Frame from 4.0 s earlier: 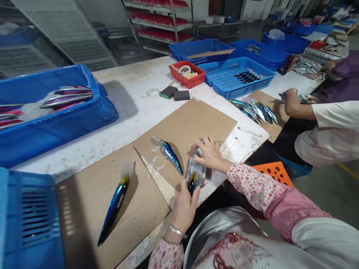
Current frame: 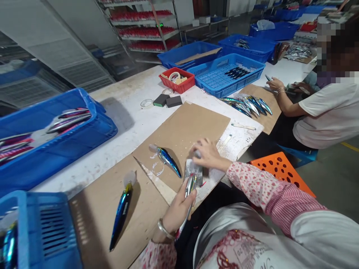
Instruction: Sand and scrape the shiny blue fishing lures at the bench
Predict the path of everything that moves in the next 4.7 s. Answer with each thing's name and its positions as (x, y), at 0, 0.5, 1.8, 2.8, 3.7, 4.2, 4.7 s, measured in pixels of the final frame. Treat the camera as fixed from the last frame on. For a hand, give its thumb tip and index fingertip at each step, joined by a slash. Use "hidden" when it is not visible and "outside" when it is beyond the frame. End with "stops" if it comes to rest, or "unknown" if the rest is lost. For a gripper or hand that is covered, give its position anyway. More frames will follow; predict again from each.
shiny blue fishing lure: (188, 196) (175, 189) (176, 192) hidden (174, 189) (175, 194) (190, 190)
worn grey sanding sponge: (196, 155) (202, 151) (182, 158) (198, 152) (192, 158) (181, 157) (190, 157)
left hand: (195, 190)/(191, 178) (184, 185)/(185, 171) (185, 184)/(183, 178) unknown
right hand: (195, 159)/(194, 152) (199, 156)/(197, 149) (184, 164)/(182, 157) (192, 163)/(189, 157) (188, 162)/(187, 156) (182, 163)/(180, 156) (183, 165)/(185, 154)

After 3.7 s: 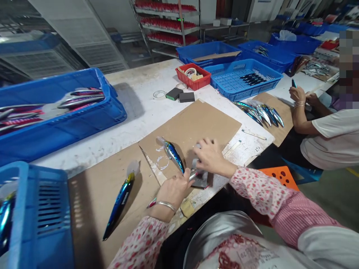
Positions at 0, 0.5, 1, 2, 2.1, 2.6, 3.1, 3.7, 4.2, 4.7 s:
shiny blue fishing lure: (176, 185) (176, 191) (191, 189) (191, 191) (191, 191) (189, 188) (189, 187) (182, 184) (178, 181) (176, 181)
worn grey sanding sponge: (199, 158) (189, 155) (198, 156) (199, 154) (200, 156) (205, 159) (206, 148) (208, 151) (214, 150) (214, 150)
flat pale-handled scraper: (233, 148) (233, 148) (233, 148) (233, 148) (233, 148) (233, 148) (233, 148) (233, 148) (232, 156) (223, 159)
right hand: (195, 161)/(194, 155) (188, 161)/(188, 153) (190, 163)/(192, 152) (194, 155)/(195, 148) (194, 156)/(195, 149) (200, 160)/(201, 152) (200, 158)/(201, 150) (208, 146)/(208, 139) (242, 156)/(237, 155) (215, 164)/(216, 162)

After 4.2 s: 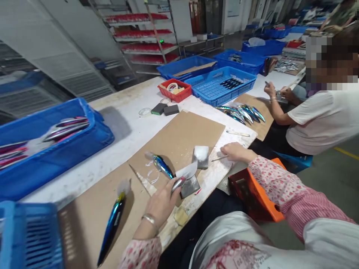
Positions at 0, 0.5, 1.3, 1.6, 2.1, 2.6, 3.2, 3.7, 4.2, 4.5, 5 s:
flat pale-handled scraper: (220, 158) (205, 161) (199, 176) (200, 181) (200, 181) (203, 180) (201, 181) (201, 180) (202, 180) (202, 180) (200, 174)
left hand: (177, 187)/(178, 179) (182, 179)/(182, 178) (183, 178)/(180, 178) (183, 179)/(180, 179) stops
right hand: (230, 156)/(226, 155) (199, 167)/(201, 166) (188, 178)/(191, 177) (190, 179)/(192, 179) (189, 180)/(192, 181) (190, 180)/(193, 181) (189, 181)/(192, 182) (189, 180)/(192, 181) (191, 180)/(194, 182) (191, 181)/(195, 182) (188, 179)/(191, 181)

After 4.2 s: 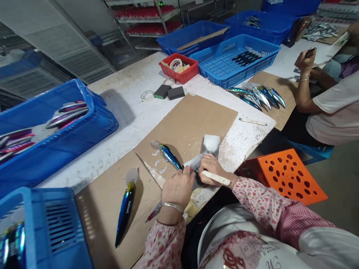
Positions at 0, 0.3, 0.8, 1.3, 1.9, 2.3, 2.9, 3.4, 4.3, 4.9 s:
shiny blue fishing lure: (177, 188) (177, 187) (177, 187) (182, 187) (192, 188) (193, 193) (192, 192) (190, 194) (135, 222) (135, 222)
shiny blue fishing lure: (171, 157) (171, 157) (171, 157) (171, 157) (171, 157) (171, 157) (171, 157) (171, 157) (170, 159) (175, 189)
worn grey sanding sponge: (211, 145) (211, 145) (211, 145) (211, 145) (203, 156) (201, 152) (202, 147) (197, 164) (212, 154) (216, 152)
flat pale-handled scraper: (215, 177) (215, 178) (212, 172) (228, 150) (224, 148) stops
left hand: (193, 172)/(188, 173) (192, 173)/(188, 173) (192, 172)/(188, 170) (189, 181)/(189, 171) (197, 183)/(194, 174) (199, 182)/(196, 174) (198, 182)/(195, 175) (199, 181)/(196, 174) (170, 160)/(159, 154) (181, 182)/(178, 171)
right hand: (201, 172)/(203, 175) (201, 173)/(205, 175) (198, 172)/(201, 173) (232, 138)/(224, 135) (199, 169)/(195, 152) (195, 163)/(195, 157) (199, 161)/(198, 156) (196, 164)/(195, 158) (208, 151)/(210, 150) (208, 148)/(209, 147)

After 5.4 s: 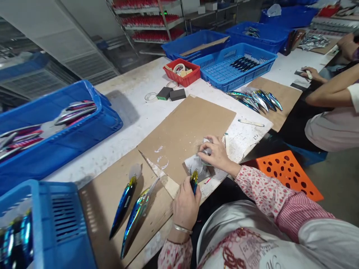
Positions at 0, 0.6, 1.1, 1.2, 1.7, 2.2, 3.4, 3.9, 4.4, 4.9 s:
shiny blue fishing lure: (192, 190) (194, 188) (194, 185) (193, 184) (194, 186) (193, 184) (192, 185) (191, 186) (190, 187) (183, 183)
worn grey sanding sponge: (206, 149) (203, 152) (201, 161) (201, 145) (202, 163) (201, 147) (199, 147) (199, 161) (203, 143) (199, 145)
left hand: (195, 186)/(190, 178) (197, 184)/(191, 179) (197, 182)/(191, 177) (196, 182)/(191, 177) (197, 182)/(192, 176) (197, 182)/(191, 176) (197, 181)/(191, 176) (196, 182)/(191, 176) (194, 183)/(189, 177) (185, 183)/(185, 177)
right hand: (200, 153)/(201, 151) (198, 158)/(198, 157) (196, 158)/(197, 158) (197, 156)/(197, 155) (196, 159)/(197, 159) (197, 153)/(197, 153) (195, 155)/(196, 155) (194, 160)/(194, 158) (198, 148)/(198, 148) (194, 152)/(194, 150)

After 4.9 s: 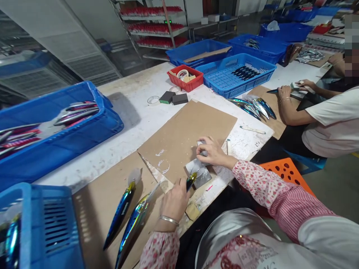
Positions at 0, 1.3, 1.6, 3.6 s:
worn grey sanding sponge: (201, 150) (179, 160) (179, 159) (201, 144)
left hand: (185, 189)/(186, 182) (184, 191)/(183, 184) (184, 190)/(182, 185) (196, 181)/(190, 168)
right hand: (196, 157)/(196, 155) (185, 166)/(184, 164) (184, 165)/(183, 163) (194, 149)/(195, 147)

